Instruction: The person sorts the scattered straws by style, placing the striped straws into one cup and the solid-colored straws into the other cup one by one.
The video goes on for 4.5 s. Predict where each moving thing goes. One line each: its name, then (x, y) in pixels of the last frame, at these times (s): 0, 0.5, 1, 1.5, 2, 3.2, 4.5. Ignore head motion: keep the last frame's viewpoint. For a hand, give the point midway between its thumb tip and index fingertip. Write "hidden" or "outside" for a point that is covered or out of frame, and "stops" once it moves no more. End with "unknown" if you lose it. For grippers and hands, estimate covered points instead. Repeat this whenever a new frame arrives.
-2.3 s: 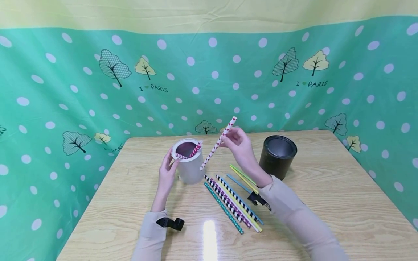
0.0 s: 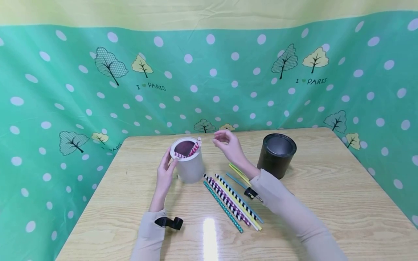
right hand: (211, 138) (218, 156) (221, 168) (223, 177) (223, 185) (225, 189) (226, 191)

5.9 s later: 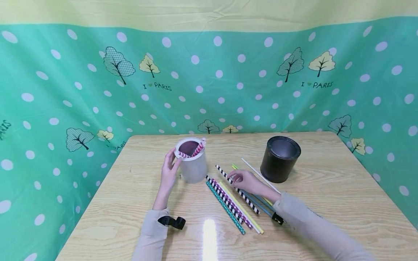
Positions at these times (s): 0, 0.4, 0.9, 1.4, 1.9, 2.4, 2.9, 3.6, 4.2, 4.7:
black and white striped straw: (237, 189) (233, 185) (230, 178) (228, 168) (222, 153) (218, 144) (215, 135) (209, 135) (204, 132) (196, 144)
right hand: (228, 183) (226, 177) (224, 170) (223, 160) (220, 148) (218, 140) (215, 133) (207, 134) (204, 129) (204, 130)

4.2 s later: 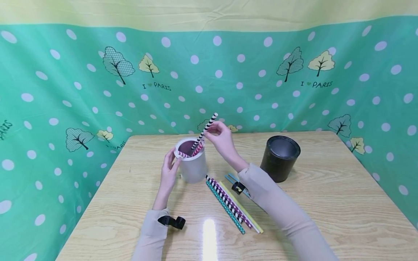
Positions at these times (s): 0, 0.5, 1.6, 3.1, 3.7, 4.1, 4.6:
black and white striped straw: (204, 132) (195, 144) (181, 148) stops
right hand: (203, 129) (204, 130) (217, 155) (219, 187) (220, 192) stops

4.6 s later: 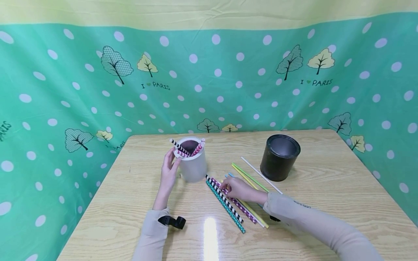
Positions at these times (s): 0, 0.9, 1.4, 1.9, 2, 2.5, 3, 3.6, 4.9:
purple polka-dot straw: (234, 201) (235, 200) (235, 200) (233, 194) (232, 192) (230, 184) (228, 176) (225, 163) (217, 133)
right hand: (220, 194) (221, 195) (221, 193) (221, 186) (221, 184) (221, 175) (221, 165) (222, 154) (217, 131)

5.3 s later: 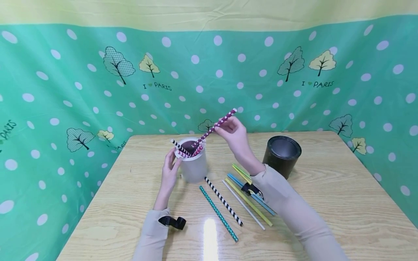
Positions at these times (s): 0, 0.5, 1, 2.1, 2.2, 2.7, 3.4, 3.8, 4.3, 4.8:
purple polka-dot straw: (216, 126) (210, 127) (183, 148) stops
right hand: (215, 125) (210, 123) (211, 127) (218, 159) (218, 161) (223, 170) (229, 180) (232, 187) (234, 190) (235, 193)

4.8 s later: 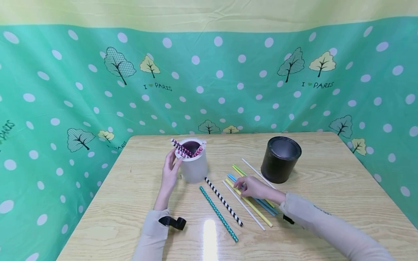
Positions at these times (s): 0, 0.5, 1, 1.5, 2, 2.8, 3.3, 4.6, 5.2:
thick yellow straw: (249, 202) (248, 203) (248, 203) (248, 203) (248, 203) (246, 196) (243, 189) (226, 161) (221, 148)
right hand: (235, 193) (237, 194) (236, 196) (235, 198) (235, 199) (234, 188) (232, 181) (221, 152) (219, 146)

